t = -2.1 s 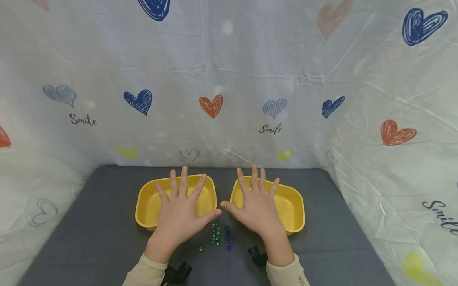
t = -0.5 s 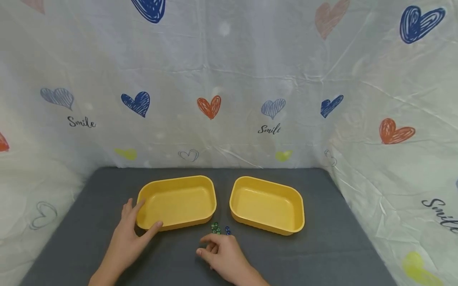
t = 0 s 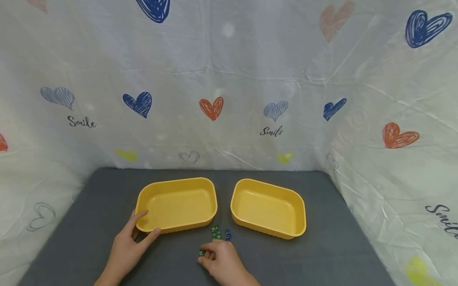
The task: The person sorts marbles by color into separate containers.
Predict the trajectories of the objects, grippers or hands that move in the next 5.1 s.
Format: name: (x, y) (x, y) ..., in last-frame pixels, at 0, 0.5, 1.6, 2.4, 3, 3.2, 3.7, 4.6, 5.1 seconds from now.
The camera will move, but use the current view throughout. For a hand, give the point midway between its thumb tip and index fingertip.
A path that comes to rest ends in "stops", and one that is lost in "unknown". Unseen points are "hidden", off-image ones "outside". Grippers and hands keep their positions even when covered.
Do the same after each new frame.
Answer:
green glass marble: (202, 253) (202, 253) (207, 219) (202, 201) (163, 205) stops
right hand: (195, 257) (197, 257) (200, 219) (197, 202) (196, 204) (196, 204) (200, 205) (213, 226) (214, 227)

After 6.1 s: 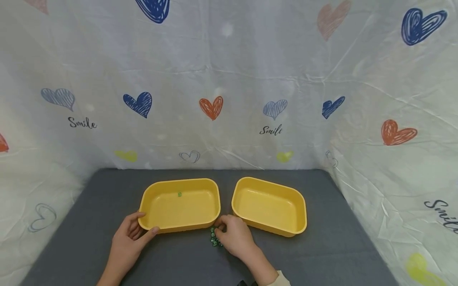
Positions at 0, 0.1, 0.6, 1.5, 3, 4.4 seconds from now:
green glass marble: (215, 228) (215, 228) (215, 227) (219, 215) (161, 225) (161, 225)
right hand: (213, 231) (213, 231) (212, 229) (216, 218) (205, 209) (216, 228)

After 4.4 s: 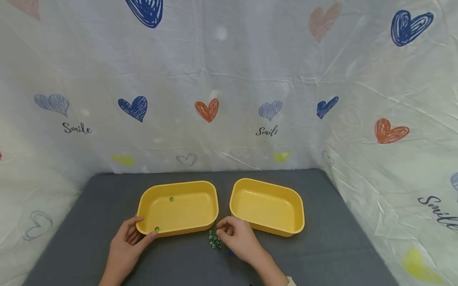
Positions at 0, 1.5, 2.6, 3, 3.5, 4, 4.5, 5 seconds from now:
green glass marble: hidden (219, 238) (221, 229) (218, 224) (210, 215) (202, 210) (202, 210) (155, 229)
right hand: (214, 231) (215, 241) (217, 230) (214, 226) (204, 217) (197, 210) stops

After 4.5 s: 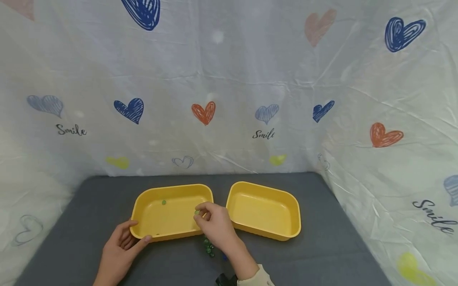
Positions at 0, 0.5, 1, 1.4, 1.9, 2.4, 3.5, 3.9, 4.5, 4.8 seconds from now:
green glass marble: (198, 213) (149, 236) stops
right hand: (192, 214) (193, 214) (193, 215) (195, 217) (198, 226) (206, 237) (209, 242) stops

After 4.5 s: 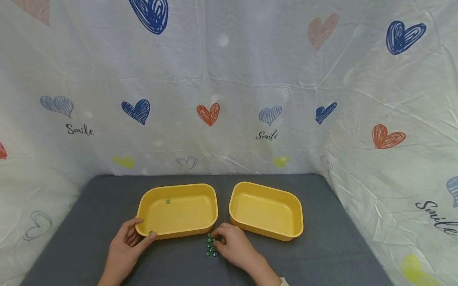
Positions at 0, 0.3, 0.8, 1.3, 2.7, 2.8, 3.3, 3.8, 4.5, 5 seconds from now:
green glass marble: (213, 240) (213, 239) (213, 240) (212, 238) (204, 214) (203, 212) (199, 207) (199, 208) (180, 203) (165, 199)
right hand: (210, 242) (210, 242) (210, 242) (210, 240) (200, 217) (198, 215) (194, 210) stops

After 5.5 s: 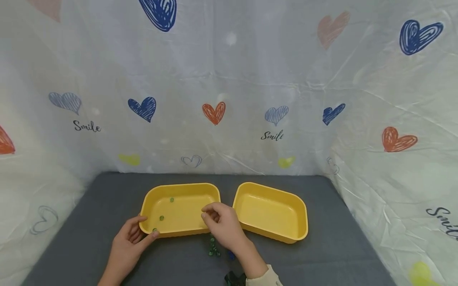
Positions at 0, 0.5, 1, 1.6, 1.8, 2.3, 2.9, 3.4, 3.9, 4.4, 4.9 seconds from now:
green glass marble: (212, 234) (212, 234) (212, 234) (212, 234) (212, 234) (211, 236) (210, 235) (208, 237) (207, 229) (210, 210) (203, 206)
right hand: (199, 214) (209, 216) (214, 226) (210, 234) (210, 235) (208, 238) (208, 238) (205, 240) (204, 232) (206, 211) (200, 207)

